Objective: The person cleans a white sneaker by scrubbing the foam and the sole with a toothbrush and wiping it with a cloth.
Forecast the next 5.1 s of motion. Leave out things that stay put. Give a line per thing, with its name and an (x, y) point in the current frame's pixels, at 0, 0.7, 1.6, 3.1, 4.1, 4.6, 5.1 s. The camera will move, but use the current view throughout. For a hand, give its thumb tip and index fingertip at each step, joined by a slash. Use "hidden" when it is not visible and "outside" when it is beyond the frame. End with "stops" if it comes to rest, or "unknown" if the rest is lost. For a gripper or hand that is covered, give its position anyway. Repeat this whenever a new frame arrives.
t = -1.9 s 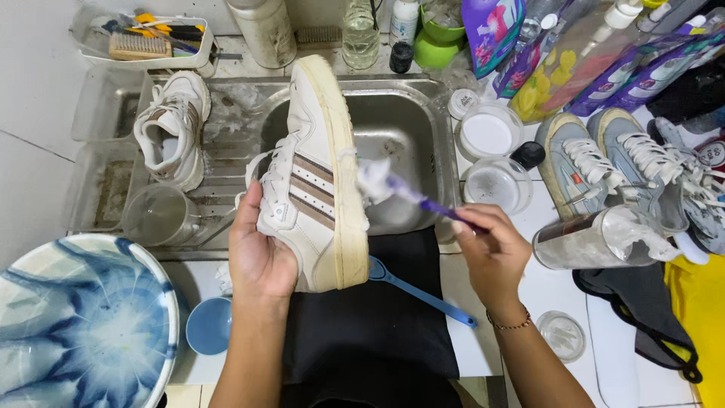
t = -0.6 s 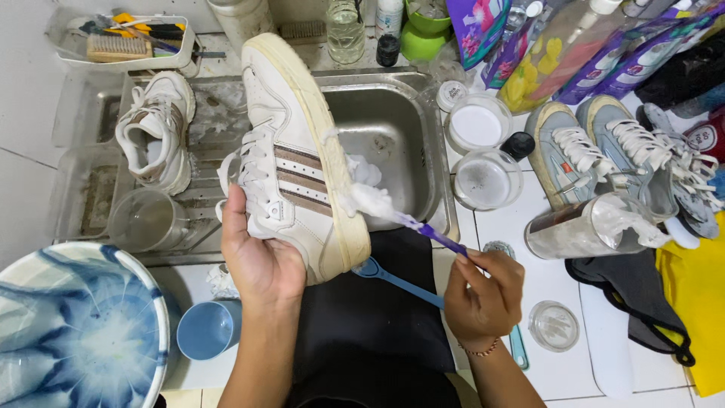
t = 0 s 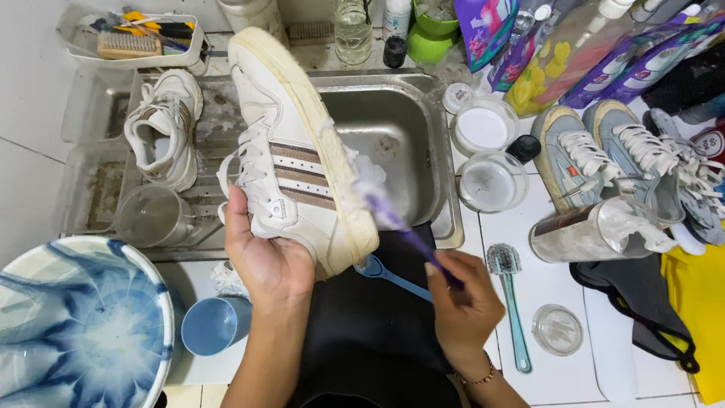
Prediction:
white sneaker with brown stripes: (299, 163) (295, 162) (284, 158) (294, 157) (274, 152) (271, 147) (261, 147)
purple toothbrush: (410, 236) (398, 243) (387, 232) (403, 232) (410, 236) (390, 233) (389, 230)
left hand: (235, 192)/(256, 159) (232, 195)/(249, 162) (225, 198)/(238, 160) (229, 195)/(247, 158) (215, 201)/(229, 159) (214, 196)/(228, 154) (209, 198)/(221, 157)
right hand: (431, 266)/(438, 254) (421, 272)/(425, 262) (408, 266)/(413, 256) (419, 264)/(423, 251) (441, 260)/(438, 267) (409, 273)/(403, 259) (413, 268)/(409, 252)

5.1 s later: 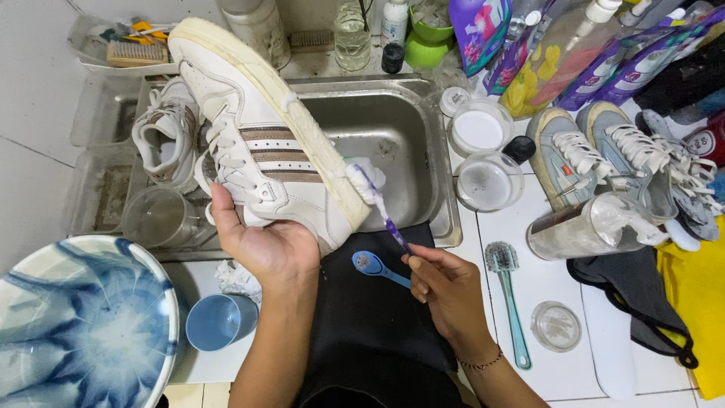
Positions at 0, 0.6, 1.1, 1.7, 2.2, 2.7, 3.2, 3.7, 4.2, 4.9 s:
white sneaker with brown stripes: (266, 143) (287, 137) (285, 137) (299, 138) (291, 139) (296, 138) (289, 140) (282, 138) stops
purple toothbrush: (389, 224) (401, 236) (419, 234) (414, 232) (403, 235) (396, 217) (400, 233) (397, 228) (391, 235) (399, 213)
left hand: (216, 190)/(227, 153) (239, 180)/(253, 139) (239, 170)/(249, 132) (249, 172)/(258, 143) (240, 176)/(253, 144) (244, 177)/(256, 144) (239, 176)/(249, 142) (231, 177)/(243, 143) (229, 178)/(241, 142) (222, 172)/(241, 144)
right hand: (412, 261)/(409, 246) (429, 265)/(419, 265) (451, 267)/(438, 257) (439, 266)/(439, 250) (428, 267)/(429, 253) (422, 251)/(422, 239) (424, 266)/(423, 255) (420, 265)/(420, 247) (414, 270)/(413, 254) (425, 253)/(426, 234)

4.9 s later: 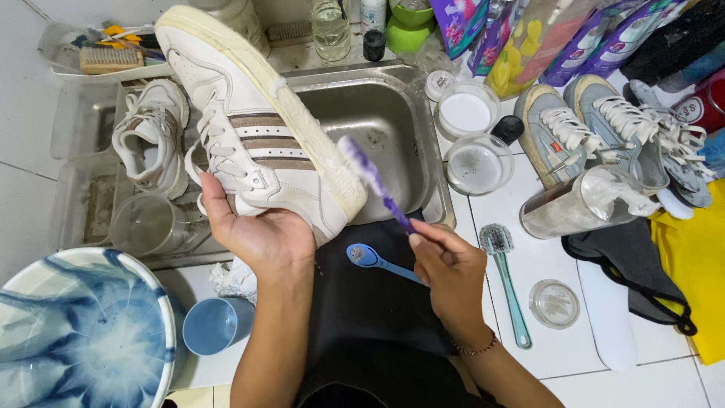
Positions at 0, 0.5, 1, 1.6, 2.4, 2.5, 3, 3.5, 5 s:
white sneaker with brown stripes: (259, 134) (257, 132) (290, 161) (238, 140) (250, 148) (262, 155) (283, 174) (287, 173) (294, 172)
purple toothbrush: (389, 202) (381, 201) (398, 147) (383, 168) (403, 129) (414, 128) (425, 137) (443, 160) (425, 171)
left hand: (201, 174)/(220, 143) (193, 163)/(216, 132) (221, 157)/(255, 141) (163, 140)/(192, 125) (173, 137)/(207, 127) (188, 138)/(223, 130) (212, 146)/(251, 141) (213, 151)/(249, 142) (209, 155)/(239, 144)
right hand: (417, 240)/(417, 221) (403, 233)/(405, 217) (430, 171)/(432, 159) (402, 178)/(405, 182) (450, 157)/(445, 141) (456, 153)/(457, 140) (482, 153)/(468, 157) (507, 172)/(494, 181) (466, 188)/(463, 168)

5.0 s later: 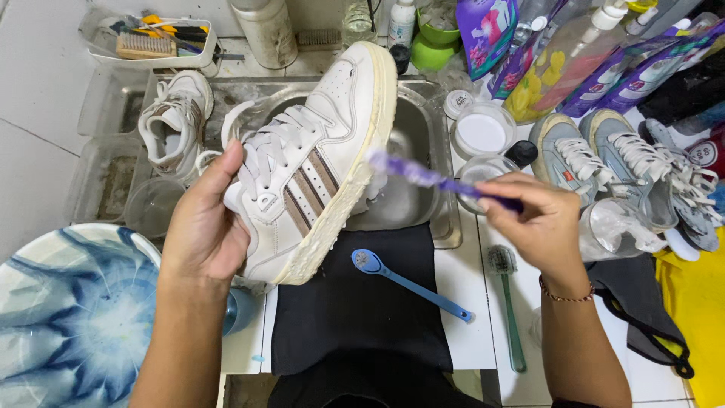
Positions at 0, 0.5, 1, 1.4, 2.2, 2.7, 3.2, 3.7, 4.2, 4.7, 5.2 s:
white sneaker with brown stripes: (315, 172) (313, 174) (315, 174) (290, 160) (292, 148) (281, 153) (262, 152) (225, 152) (188, 153) (241, 138) (249, 134)
purple toothbrush: (446, 184) (458, 174) (440, 206) (459, 179) (449, 226) (444, 226) (433, 229) (423, 232) stops
crumpled white cloth: (257, 278) (257, 278) (257, 278) (257, 278) (257, 278) (257, 278) (257, 278) (261, 274) (302, 254) (392, 239) (401, 251)
left hand: (238, 147)/(266, 140) (238, 152)/(261, 142) (236, 147)/(264, 145) (206, 144)/(239, 133) (214, 147)/(232, 127) (202, 152)/(223, 126) (176, 147)/(203, 121) (118, 149)/(158, 124) (75, 162)/(111, 123) (138, 145)/(168, 116) (144, 145)/(172, 113)
right hand: (479, 205)/(478, 186) (495, 190)/(494, 176) (476, 215)/(470, 201) (484, 208)/(486, 192) (460, 251)/(462, 242) (451, 253)/(456, 242) (451, 247)/(453, 237) (283, 272)/(269, 258) (315, 249)/(296, 238) (408, 237)/(414, 197) (454, 257)/(425, 251)

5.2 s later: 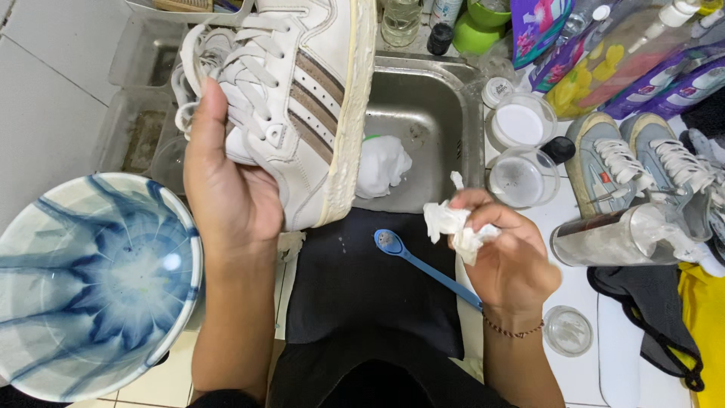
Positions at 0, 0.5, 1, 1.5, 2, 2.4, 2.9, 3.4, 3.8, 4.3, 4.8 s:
white sneaker with brown stripes: (308, 91) (306, 100) (248, 108) (247, 99) (248, 102) (247, 99) (252, 99) (228, 115) (227, 121) (234, 117) (245, 119)
crumpled white cloth: (458, 227) (432, 227) (468, 261) (470, 238) (416, 327) (418, 359) (477, 242) (431, 205) (443, 202) (443, 204) (490, 206)
left hand: (208, 87)/(232, 60) (223, 162)/(228, 111) (173, 207)/(163, 117) (166, 202)/(152, 114) (166, 200)/(158, 108) (166, 199)/(156, 110) (172, 207)/(164, 113) (204, 279)/(192, 170) (208, 288)/(204, 174) (221, 278)/(230, 172) (216, 267)/(200, 178)
right hand: (503, 241)/(470, 232) (415, 232)/(424, 238) (477, 242)/(476, 232) (461, 239)/(459, 217) (407, 322)/(414, 331) (405, 368)/(407, 364) (450, 263)/(469, 249) (393, 220)/(407, 238) (392, 213)/(412, 235) (389, 209)/(418, 236) (428, 206)/(466, 235)

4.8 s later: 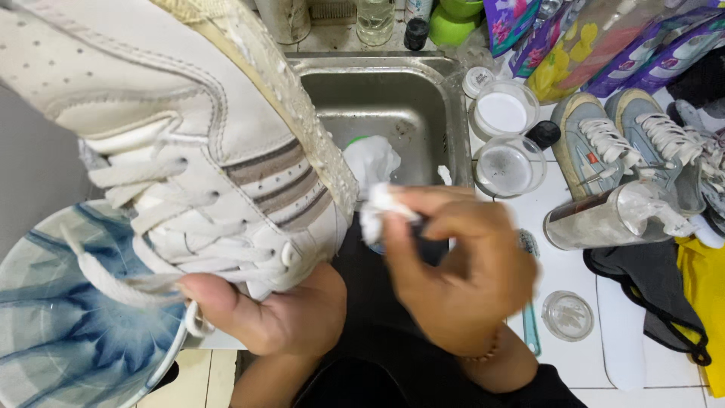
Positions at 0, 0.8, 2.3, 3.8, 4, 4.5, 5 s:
white sneaker with brown stripes: (204, 136) (55, 194) (154, 136) (282, 162) (291, 166) (300, 172) (304, 178)
purple toothbrush: (446, 179) (446, 179) (415, 168) (442, 134) (454, 144) (474, 137) (483, 156)
crumpled white cloth: (383, 211) (314, 225) (295, 278) stops
left hand: (184, 286)/(167, 198) outside (95, 212)/(96, 158) (204, 141)/(240, 130) (210, 139)/(249, 132) (219, 148)/(253, 134) (222, 155)/(246, 144)
right hand: (388, 207)/(425, 233) (328, 231)/(332, 230) (433, 187)/(429, 189) (478, 161)/(481, 152) (493, 165)/(498, 158) (518, 159)/(520, 153) (548, 164)/(540, 159)

